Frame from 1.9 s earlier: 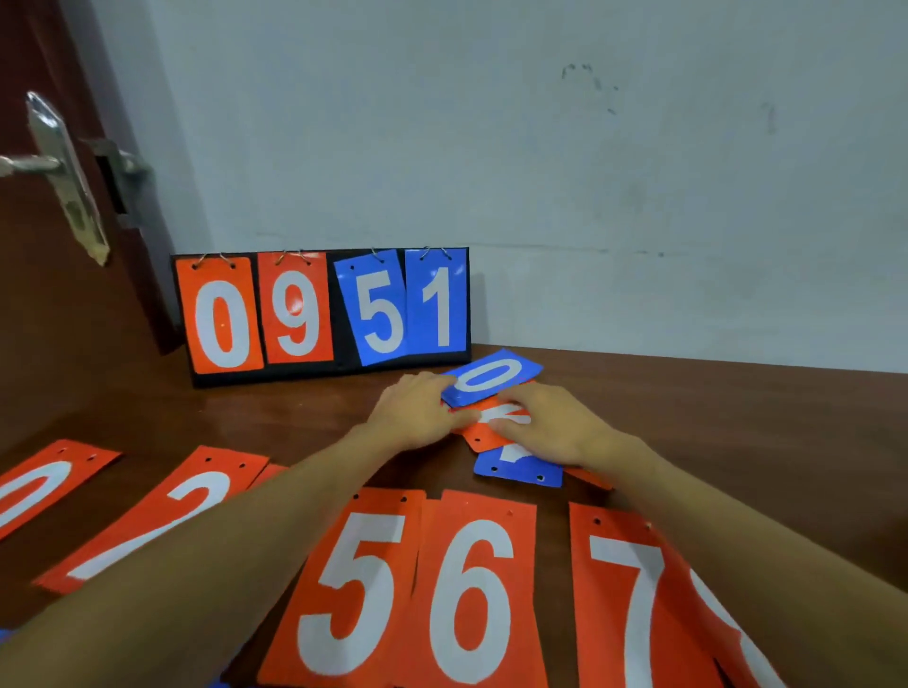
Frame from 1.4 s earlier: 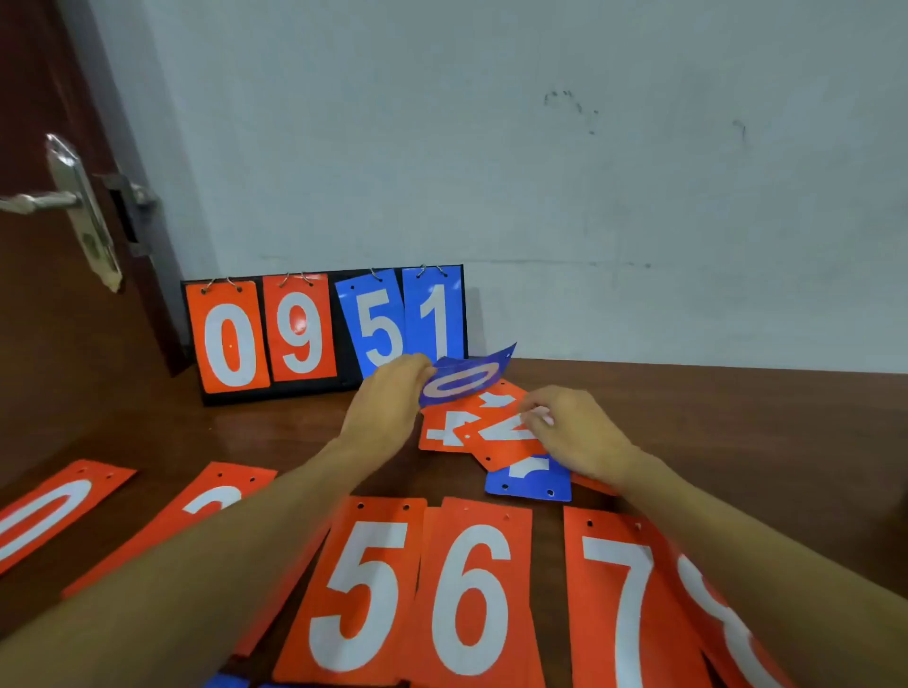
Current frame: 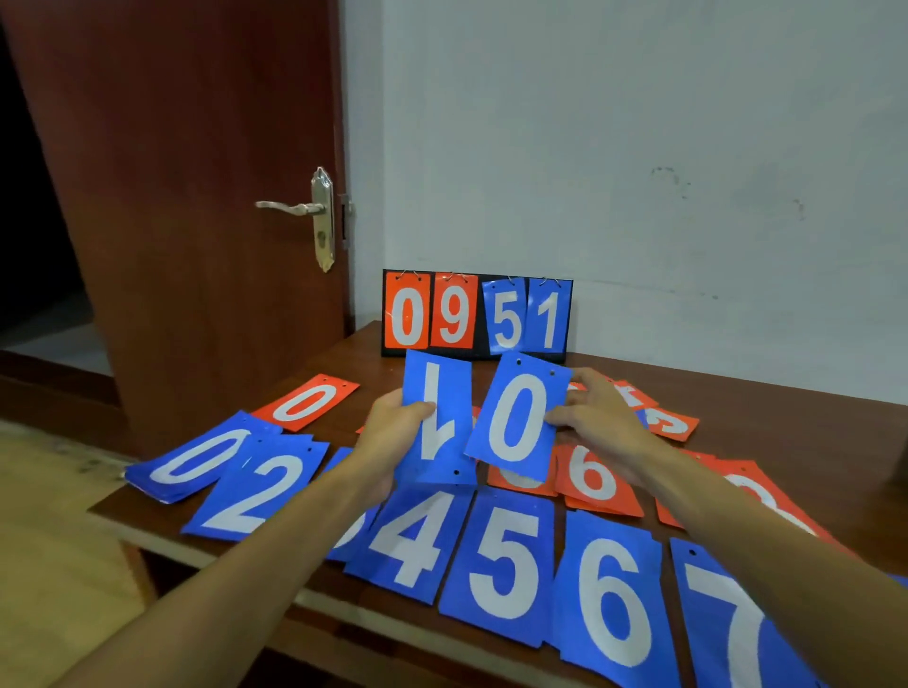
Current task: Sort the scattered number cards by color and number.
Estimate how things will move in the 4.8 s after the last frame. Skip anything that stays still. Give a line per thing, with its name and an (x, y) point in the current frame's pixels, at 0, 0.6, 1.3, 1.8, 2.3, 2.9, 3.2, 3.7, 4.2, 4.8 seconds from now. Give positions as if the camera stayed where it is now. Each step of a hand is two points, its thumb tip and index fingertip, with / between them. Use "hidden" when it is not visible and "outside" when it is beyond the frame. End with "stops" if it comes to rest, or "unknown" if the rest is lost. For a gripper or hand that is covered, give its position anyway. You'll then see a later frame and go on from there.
blue 0 card: (518, 416) (362, 399) (187, 450) (175, 464) (170, 470) stops
blue 1 card: (437, 418) (330, 379) (101, 381) (104, 376) (221, 391) (160, 423) (181, 424) (231, 439) (261, 466) (249, 470)
blue 2 card: (258, 492) (258, 492) (258, 492) (258, 492) (258, 492) (255, 490) (275, 491) (282, 498) (291, 508) hidden
left hand: (433, 397)/(440, 395) (340, 381)/(341, 379) (80, 373)/(90, 378) (98, 356)/(85, 360) (196, 388)/(198, 396) (105, 420)/(110, 393) (138, 425)/(119, 410) (196, 437)/(188, 413) (232, 464)/(215, 434) (472, 403)/(485, 402)
right hand: (540, 414)/(547, 379) (409, 380)/(410, 380) (243, 425)/(248, 423) (231, 433)/(250, 420) (279, 390)/(273, 381) (262, 465)/(279, 418) (288, 457)/(302, 435) (302, 448)/(329, 447) (311, 453)/(333, 448) (539, 396)/(542, 401)

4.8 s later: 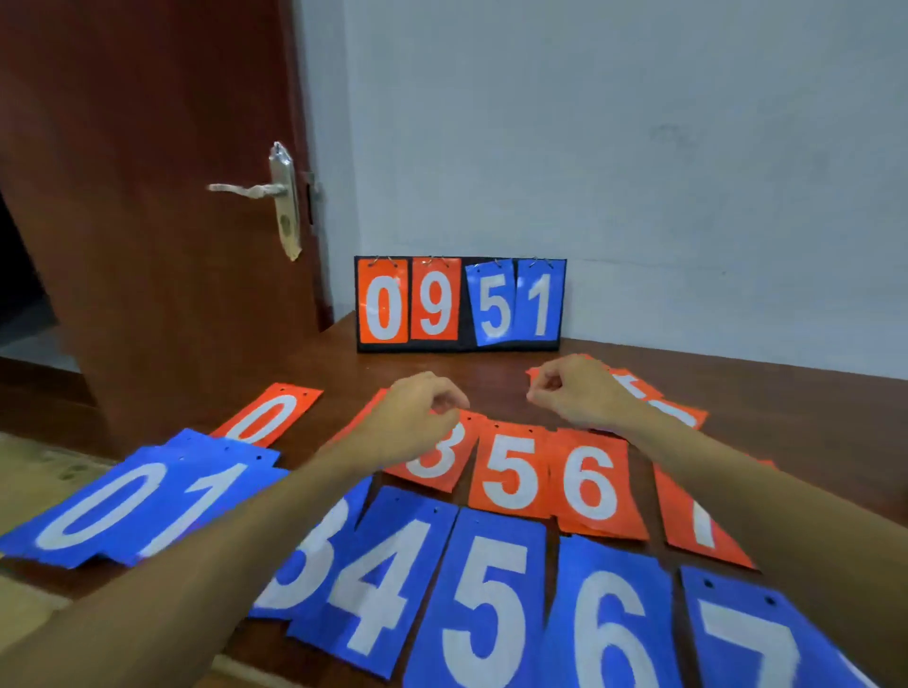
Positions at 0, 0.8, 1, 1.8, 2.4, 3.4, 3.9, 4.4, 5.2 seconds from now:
blue 1 card: (616, 417) (616, 417) (616, 417) (616, 417) (616, 417) (616, 417) (616, 417) (616, 417) (654, 395)
orange 4 card: (595, 393) (616, 386) (636, 379) (571, 373) (510, 412) (506, 399) (450, 447) stops
orange 4 card: (544, 385) (560, 379) (565, 369) (507, 366) hidden hidden hidden hidden hidden
orange 9 card: (677, 414) (677, 414) (677, 414) (677, 414) (677, 414) (677, 414) (677, 414) (677, 414) (629, 395)
orange 3 card: (440, 450) (440, 450) (440, 450) hidden hidden (440, 445) (412, 427) stops
left hand: (453, 409)/(468, 407) (559, 387)/(531, 356) (542, 356)/(547, 357) (497, 370)/(504, 358) (488, 405)/(496, 392) (434, 453)/(448, 432) (410, 442)/(422, 413) (470, 407)/(483, 395) (603, 399)/(609, 390)
right hand: (531, 395)/(534, 401) (622, 396)/(649, 365) (668, 377)/(664, 370) (585, 387)/(586, 392) (544, 360)/(570, 328) (528, 369)/(528, 357) (467, 412)/(467, 396) (531, 395)/(537, 391) (658, 414)/(675, 406)

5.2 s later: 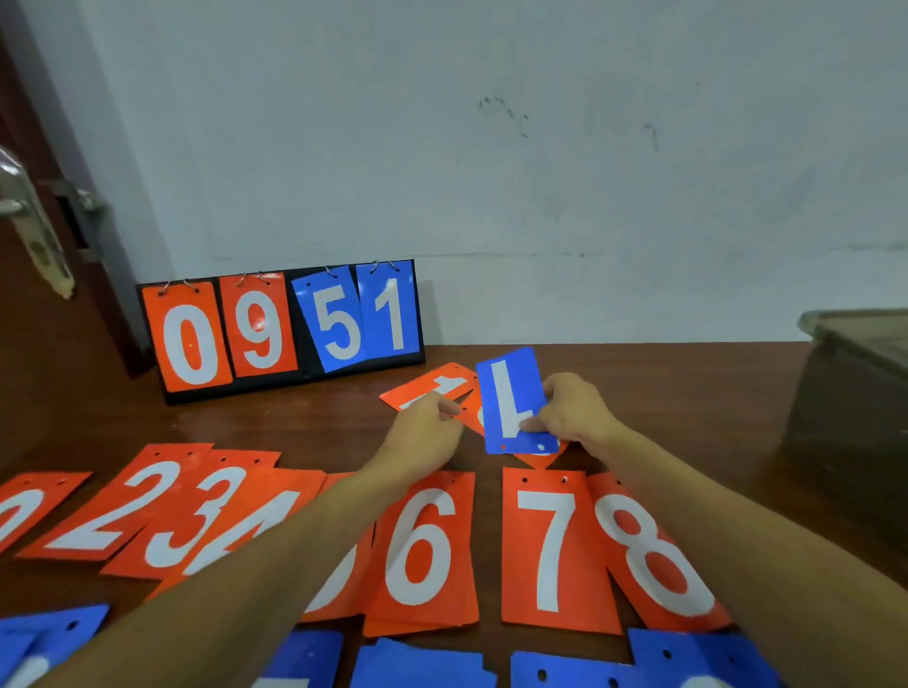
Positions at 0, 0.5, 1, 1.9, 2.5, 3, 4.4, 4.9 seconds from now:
blue 1 card: (514, 403) (471, 402) outside (3, 634) outside outside stops
orange 9 card: (475, 413) (413, 398) (154, 529) outside outside outside (751, 509) (722, 507)
left hand: (450, 421)/(460, 407) (413, 388)/(422, 390) (136, 496)/(148, 521) outside outside outside (661, 561)/(672, 523) (530, 439)/(547, 439)
right hand: (519, 424)/(537, 411) (481, 415)/(472, 389) (297, 560)/(275, 517) (147, 513)/(154, 490) outside outside (739, 429)/(714, 419) (620, 425)/(604, 409)

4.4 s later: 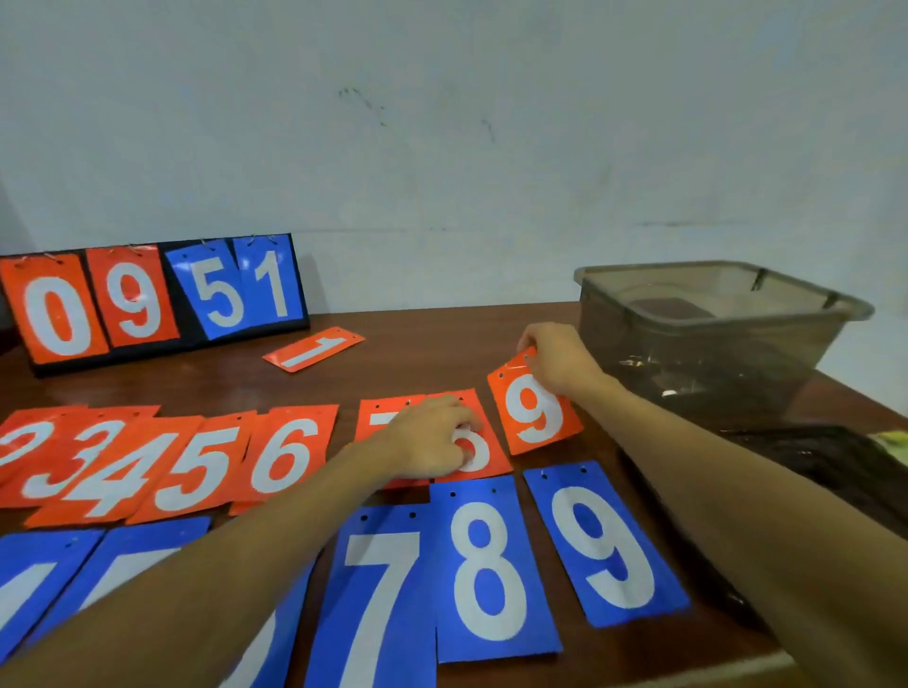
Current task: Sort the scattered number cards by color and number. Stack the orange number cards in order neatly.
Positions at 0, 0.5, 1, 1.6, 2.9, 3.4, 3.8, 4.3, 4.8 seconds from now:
orange 1 card: (314, 349) (314, 349) (318, 347) (296, 346) outside outside stops
left hand: (470, 448)/(484, 424) (380, 373)/(395, 372) (301, 350)/(282, 334) (261, 350)/(265, 339) outside outside (93, 408)/(99, 404) (153, 304)/(167, 301) outside
right hand: (535, 354)/(522, 350) (456, 360)/(447, 349) (345, 362)/(344, 359) (316, 338)/(334, 309) outside/(24, 444) (35, 438)/(38, 446) (188, 389)/(176, 397) (225, 299)/(225, 302) outside

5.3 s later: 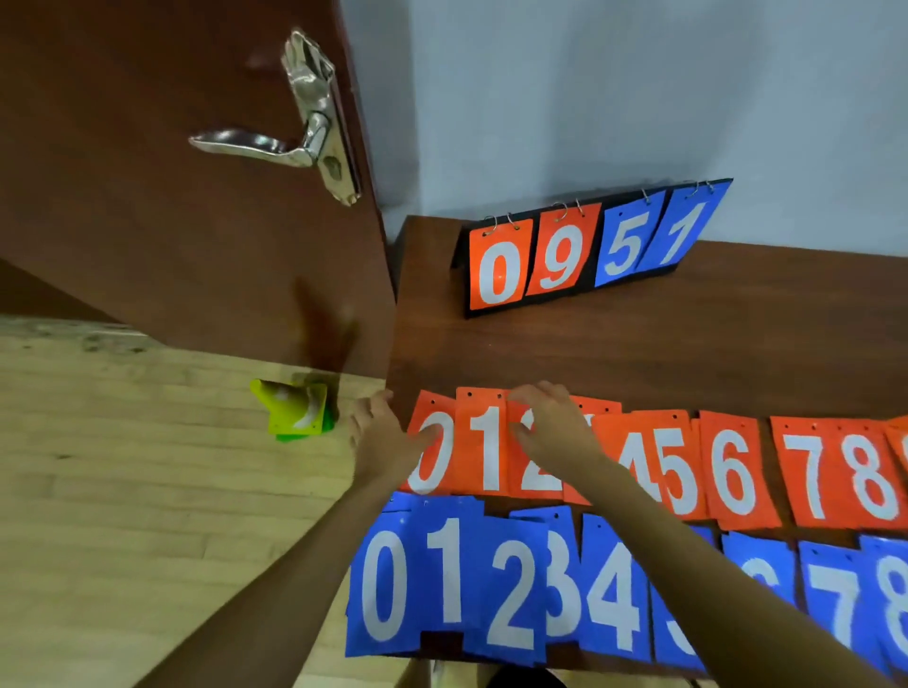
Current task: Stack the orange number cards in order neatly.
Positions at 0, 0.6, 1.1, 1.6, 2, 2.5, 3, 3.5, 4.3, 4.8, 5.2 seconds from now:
orange 4 card: (631, 461) (631, 461) (631, 461) (631, 461) (631, 461) (631, 461) (631, 461) (631, 461) (631, 461) (619, 474) (608, 446)
orange 1 card: (484, 443) (473, 428) (436, 447) (476, 466) (456, 450) (472, 398) hidden hidden hidden hidden hidden
orange 0 card: (431, 447) (392, 425) (403, 397) hidden hidden hidden hidden hidden hidden hidden hidden
orange 2 card: (539, 461) (539, 461) (539, 461) (539, 461) (528, 429) (511, 470) (540, 485) (519, 443) hidden hidden hidden
orange 3 card: (593, 418) (593, 418) (593, 418) (593, 418) (593, 418) (593, 418) (593, 418) (564, 434) (587, 492) (573, 471) (550, 448)
left hand: (438, 426)/(390, 397) (391, 400)/(367, 396) (396, 385)/(407, 387) (478, 440)/(465, 421) (460, 424)/(434, 413) (473, 414)/(480, 417) (539, 453)/(520, 438) (508, 418)/(489, 411) (596, 467)/(574, 442) (577, 446)/(551, 434) (553, 424)/(520, 413)
right hand: (512, 421)/(507, 394) (469, 401)/(467, 362) (455, 404)/(454, 387) (570, 412)/(565, 393) (534, 410)/(530, 376) (539, 422)/(534, 410) (609, 422)/(608, 398) (565, 391)/(555, 377) (615, 429)/(613, 408) (615, 458)/(609, 397) (615, 403)/(598, 386)

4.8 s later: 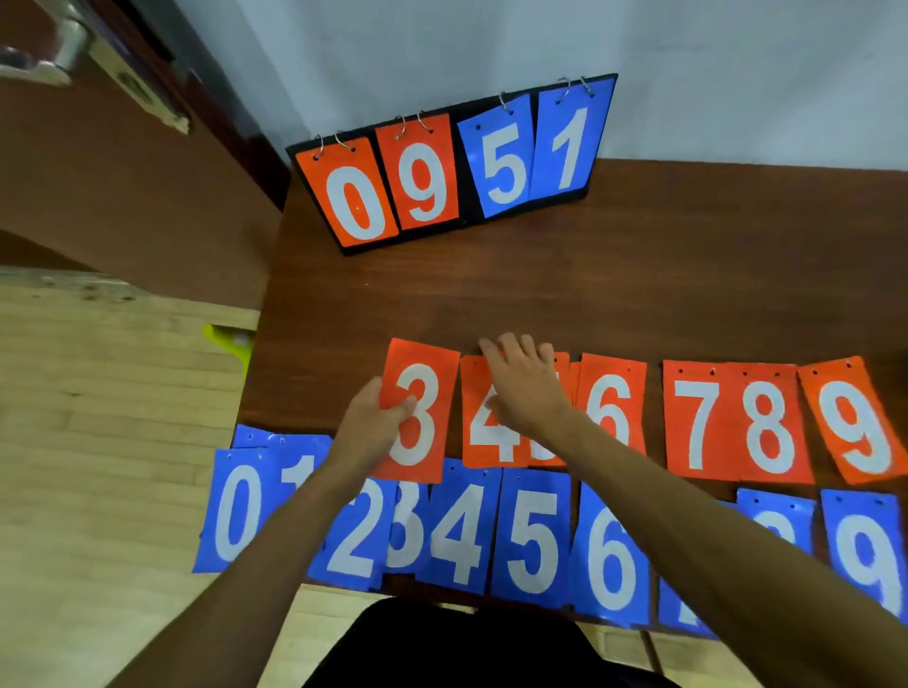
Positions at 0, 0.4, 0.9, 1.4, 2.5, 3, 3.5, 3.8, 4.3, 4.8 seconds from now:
orange 4 card: (492, 418) (477, 389) (421, 463) (462, 454) (455, 406) hidden hidden hidden hidden hidden
orange 3 card: (416, 413) (387, 388) (349, 425) hidden hidden hidden hidden hidden hidden hidden
orange 5 card: (549, 443) (549, 443) (549, 443) (549, 443) (493, 439) (521, 451) (521, 445) (534, 415) (595, 393) hidden
orange 6 card: (611, 404) (611, 404) (611, 404) (611, 404) (611, 404) (611, 404) (604, 430) (603, 412) (642, 433) (667, 436)
left hand: (414, 388)/(401, 375) (383, 364)/(364, 354) (397, 402)/(403, 405) (457, 424)/(450, 408) (449, 386)/(451, 378) (529, 429)/(516, 407) (526, 418)/(502, 405) (534, 391)/(515, 378) (601, 380)/(602, 373) (679, 417)/(645, 385)
right hand: (486, 402)/(485, 339) (483, 344)/(470, 326) (445, 403)/(437, 386) (538, 391)/(539, 366) (522, 393)/(512, 379) (594, 392)/(588, 372) (603, 422)/(592, 359) (617, 391)/(602, 350) (662, 392)/(655, 367) (720, 378)/(717, 354)

